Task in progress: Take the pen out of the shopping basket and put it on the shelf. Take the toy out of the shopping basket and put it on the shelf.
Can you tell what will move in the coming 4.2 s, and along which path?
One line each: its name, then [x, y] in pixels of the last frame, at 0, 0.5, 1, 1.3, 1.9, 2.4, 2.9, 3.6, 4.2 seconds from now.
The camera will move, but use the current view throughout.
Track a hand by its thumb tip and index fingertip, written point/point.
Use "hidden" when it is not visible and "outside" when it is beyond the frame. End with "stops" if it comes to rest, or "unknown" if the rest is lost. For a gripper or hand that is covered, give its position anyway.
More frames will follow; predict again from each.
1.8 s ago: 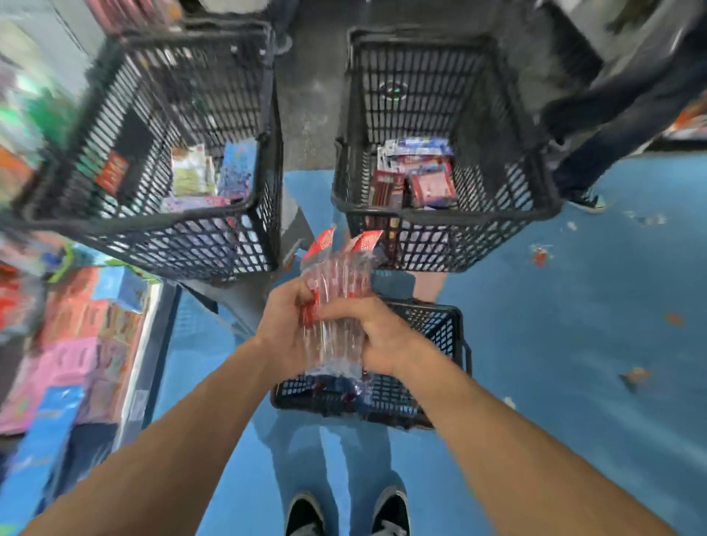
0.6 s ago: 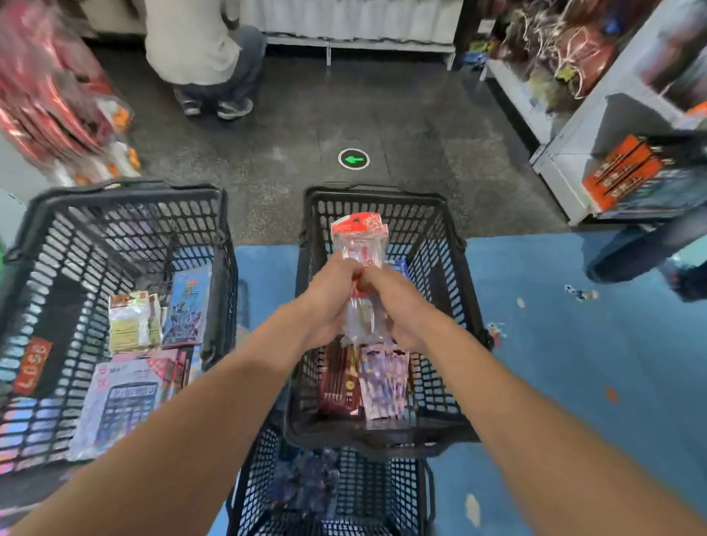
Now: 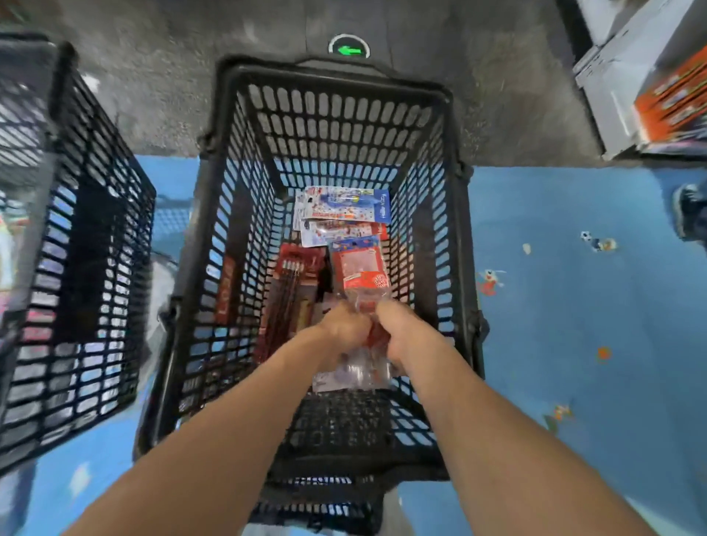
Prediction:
bunch of clear pen packs with red tops: [367, 332] [376, 341] [377, 345] [354, 387] [354, 387] hidden hidden hidden hidden
left hand: [372, 323]/[376, 323] [373, 341]/[366, 337] [360, 338]/[356, 340] [310, 323]/[316, 306] [132, 469]/[128, 482] [213, 511]/[206, 528] [259, 430]/[247, 415] [247, 414]/[250, 396] [250, 415]/[248, 411]
right hand: [358, 306]/[351, 310] [367, 323]/[358, 325] [365, 323]/[366, 318] [347, 319]/[332, 318] [159, 496]/[143, 512] [230, 513]/[228, 527] [276, 432]/[284, 425] [275, 419]/[287, 410] [272, 426]/[281, 405]

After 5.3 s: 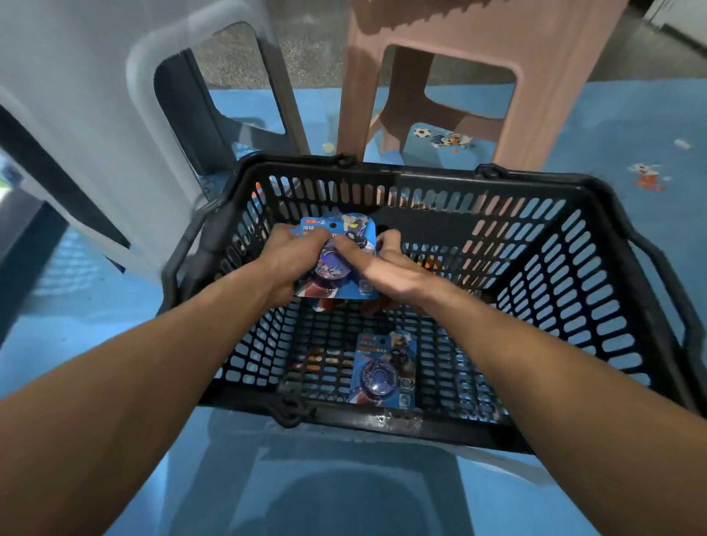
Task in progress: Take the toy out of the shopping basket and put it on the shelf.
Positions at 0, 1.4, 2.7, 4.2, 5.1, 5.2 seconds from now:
stack of blue yo-yo toy packs: [334, 261] [322, 297] [347, 291] hidden outside outside
blue yo-yo toy pack: [382, 372] [374, 375] [367, 267] hidden hidden outside
left hand: [332, 236]/[320, 241] [313, 261]/[311, 258] [333, 225]/[343, 236] unknown
right hand: [334, 236]/[365, 247] [387, 370]/[378, 315] [392, 233]/[387, 235] unknown

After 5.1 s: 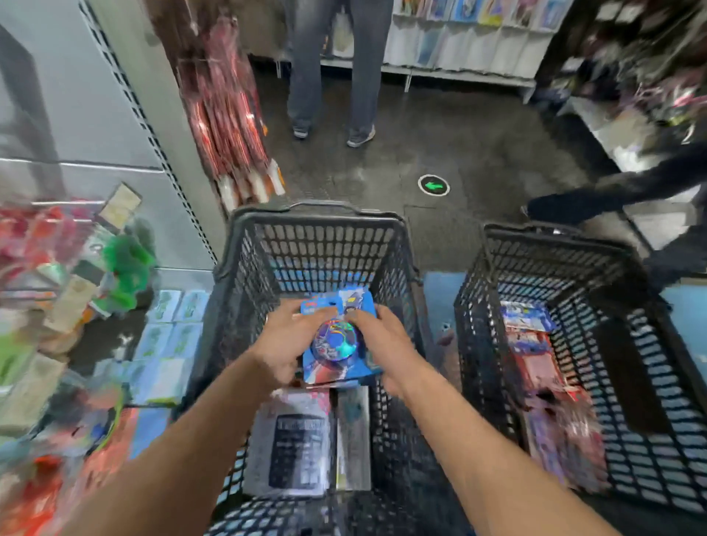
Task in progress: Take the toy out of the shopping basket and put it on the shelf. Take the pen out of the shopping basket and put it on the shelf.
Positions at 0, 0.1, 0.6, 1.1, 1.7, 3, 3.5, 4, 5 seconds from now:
bunch of clear pen packs with red tops: [580, 437] [580, 437] [580, 437] [580, 437] hidden [561, 435] [558, 425] [556, 416] [563, 295]
stack of blue yo-yo toy packs: [337, 343] [330, 335] [342, 322] [345, 320] [374, 313] hidden hidden hidden hidden
blue yo-yo toy pack: [337, 337] [330, 331] [342, 321] [346, 319] [376, 311] hidden hidden hidden hidden
left hand: [334, 319]/[333, 320] [321, 315]/[320, 313] [334, 301]/[328, 302] [334, 310]/[320, 292] [364, 235]/[373, 238] [546, 421]/[541, 418] unknown
right hand: [340, 316]/[345, 313] [331, 311]/[338, 311] [362, 309]/[361, 309] [355, 317]/[368, 308] [398, 252]/[386, 241] [568, 408]/[559, 414] unknown

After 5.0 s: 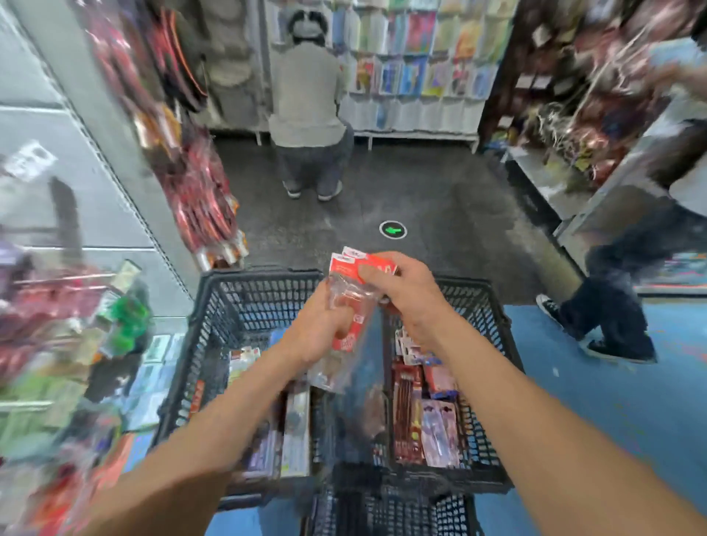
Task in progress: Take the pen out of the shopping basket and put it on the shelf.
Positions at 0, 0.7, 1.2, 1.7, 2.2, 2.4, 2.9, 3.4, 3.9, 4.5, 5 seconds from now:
bunch of clear pen packs with red tops: [346, 318] outside hidden hidden hidden hidden hidden hidden hidden hidden hidden
left hand: [344, 330]/[361, 299] outside unknown
right hand: [359, 277]/[362, 271] outside unknown

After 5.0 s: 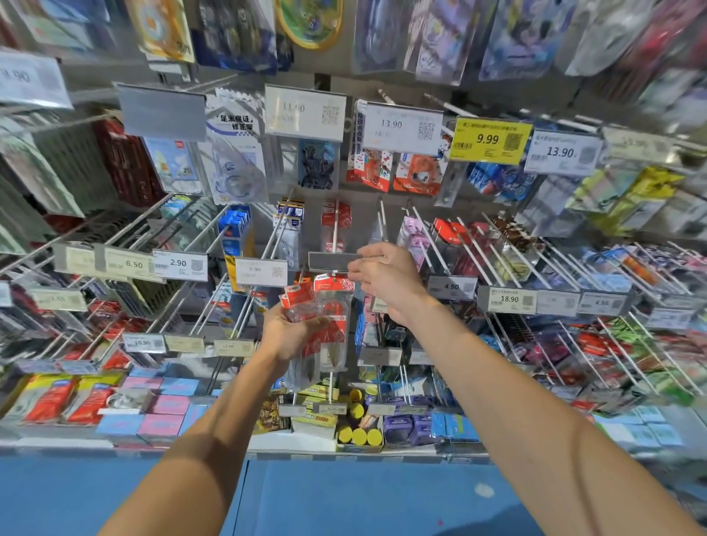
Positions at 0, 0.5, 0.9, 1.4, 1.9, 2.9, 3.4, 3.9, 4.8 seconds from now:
bunch of clear pen packs with red tops: [318, 326] [317, 325] [317, 323] [308, 296] [307, 287] [327, 338] [326, 349] [288, 377] [315, 340]
hinged 16.90 price tag holder: [333, 262] [333, 261] [330, 262] [331, 268] [334, 267] [330, 264] [329, 278] [331, 275] [329, 265]
left hand: [328, 323]/[317, 310] [324, 320]/[315, 308] [325, 317]/[315, 308] [320, 279]/[324, 270] [322, 277]/[318, 275] [358, 322]/[344, 324] [339, 295]/[349, 312] [309, 327]/[313, 334] [330, 300]/[341, 304]
right hand: [356, 267]/[356, 254] [358, 256]/[356, 255] [355, 256]/[352, 256] [354, 255]/[354, 258] [356, 253]/[357, 258] [355, 259]/[357, 266] [350, 297]/[351, 287] [348, 290]/[351, 282] [349, 270]/[350, 268]

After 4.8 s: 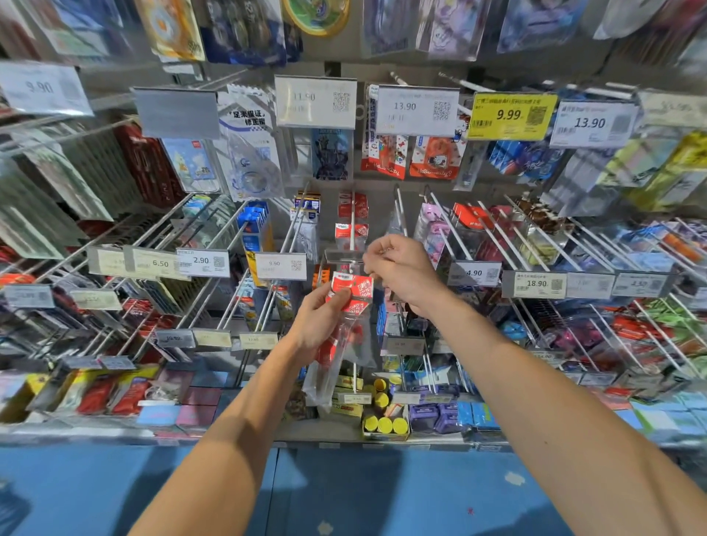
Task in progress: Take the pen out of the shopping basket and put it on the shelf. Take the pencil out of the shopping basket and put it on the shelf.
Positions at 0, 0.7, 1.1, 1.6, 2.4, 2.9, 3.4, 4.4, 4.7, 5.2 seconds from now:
bunch of clear pen packs with red tops: [337, 332] [338, 320] [340, 314] [338, 289] [342, 321] [345, 310] [348, 302] [353, 241] stops
hinged 16.90 price tag holder: [347, 256] [346, 251] [347, 250] [346, 255] [349, 252] [346, 253] [347, 253] [349, 255] [345, 258] [346, 273]
left hand: [350, 291]/[361, 295] [342, 278]/[348, 289] [343, 271]/[348, 289] [336, 274]/[339, 275] [343, 289]/[344, 296] [342, 278]/[348, 278] [345, 276]/[349, 278] [345, 275]/[349, 268] [343, 285]/[338, 289] [357, 326]/[347, 321]
right hand: [367, 260]/[368, 259] [365, 241]/[366, 247] [364, 240]/[366, 246] [363, 244]/[369, 249] [365, 242]/[372, 249] [365, 243]/[373, 252] [362, 241]/[372, 250] [365, 244]/[375, 251] [366, 258]/[374, 264] [391, 343]/[386, 319]

